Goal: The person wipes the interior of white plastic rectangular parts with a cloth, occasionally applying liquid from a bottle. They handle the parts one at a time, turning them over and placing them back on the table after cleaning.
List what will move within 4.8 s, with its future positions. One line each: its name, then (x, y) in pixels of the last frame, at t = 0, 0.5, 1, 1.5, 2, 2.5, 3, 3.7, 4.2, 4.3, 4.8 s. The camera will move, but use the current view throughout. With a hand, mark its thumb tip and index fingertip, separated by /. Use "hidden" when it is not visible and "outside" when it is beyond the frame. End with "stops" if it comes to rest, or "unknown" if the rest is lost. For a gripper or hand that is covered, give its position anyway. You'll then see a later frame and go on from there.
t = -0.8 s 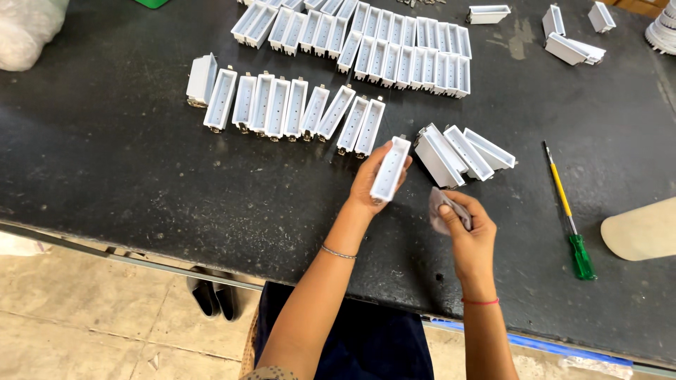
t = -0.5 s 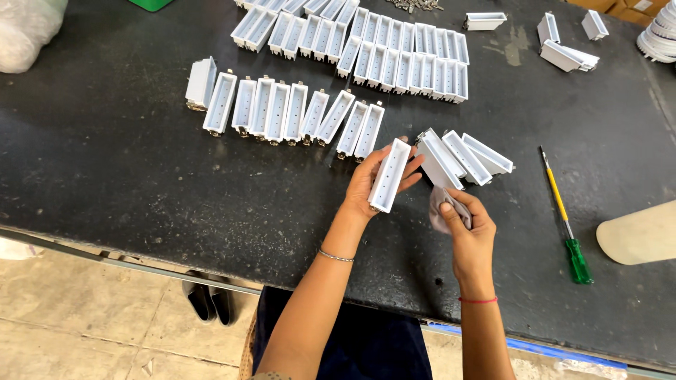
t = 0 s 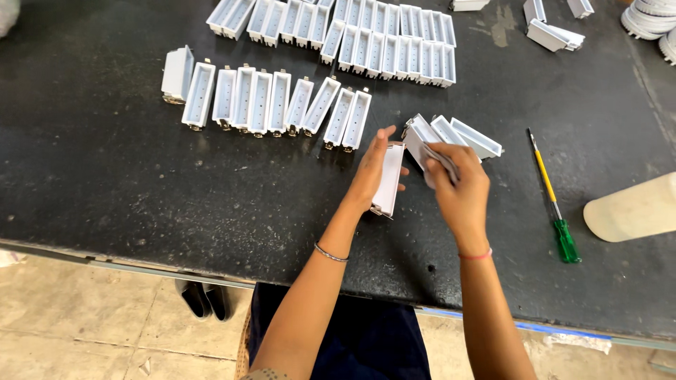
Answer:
white plastic rectangular part: (388, 179) (383, 177) (374, 178) (362, 197) (330, 206) (138, 166) (136, 130) stops
grey wiping cloth: (438, 164) (391, 186) (420, 246) (424, 240) (425, 228) (426, 230) (417, 214) (411, 216) stops
white plastic rectangular part: (177, 74) (177, 74) (177, 74) (177, 74) (177, 74) (177, 74) (177, 74) (167, 63) (181, 77) (181, 78) (182, 84)
left hand: (380, 134)/(395, 128) (381, 139)/(384, 128) (362, 132)/(372, 126) (368, 176)/(350, 135) (320, 183)/(306, 149) (164, 177)/(125, 156) (174, 82)/(153, 64) (145, 59)/(148, 58) (181, 81)/(162, 76) (184, 84)/(166, 79) (173, 119)/(122, 87)
right hand: (431, 162)/(434, 147) (389, 198)/(380, 185) (421, 242)/(417, 228) (430, 240)/(425, 224) (427, 226)/(424, 215) (426, 228)/(425, 217) (418, 214)/(417, 203) (410, 214)/(409, 203) stops

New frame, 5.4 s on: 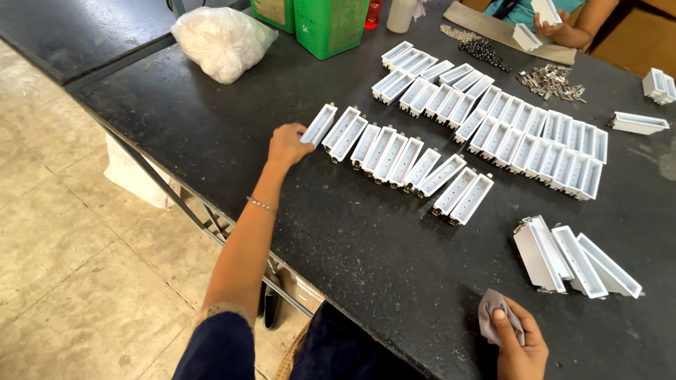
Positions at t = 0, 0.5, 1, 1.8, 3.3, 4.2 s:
white plastic rectangular part: (318, 125) (331, 121) stops
grey wiping cloth: (497, 317) (481, 316) (511, 330) (513, 327) (518, 211) (473, 248)
white plastic rectangular part: (537, 256) (537, 256) (537, 256) (523, 259) (487, 234) (493, 228)
left hand: (313, 144)/(308, 129) (324, 135)/(321, 107) (511, 244)/(489, 241) (516, 251)/(501, 253) (487, 211)/(503, 201) (486, 213)/(500, 199)
right hand: (498, 313)/(502, 301) (484, 314)/(484, 302) (515, 325)/(518, 313) (521, 326)/(526, 315) (518, 213)/(519, 197) (479, 255)/(472, 239)

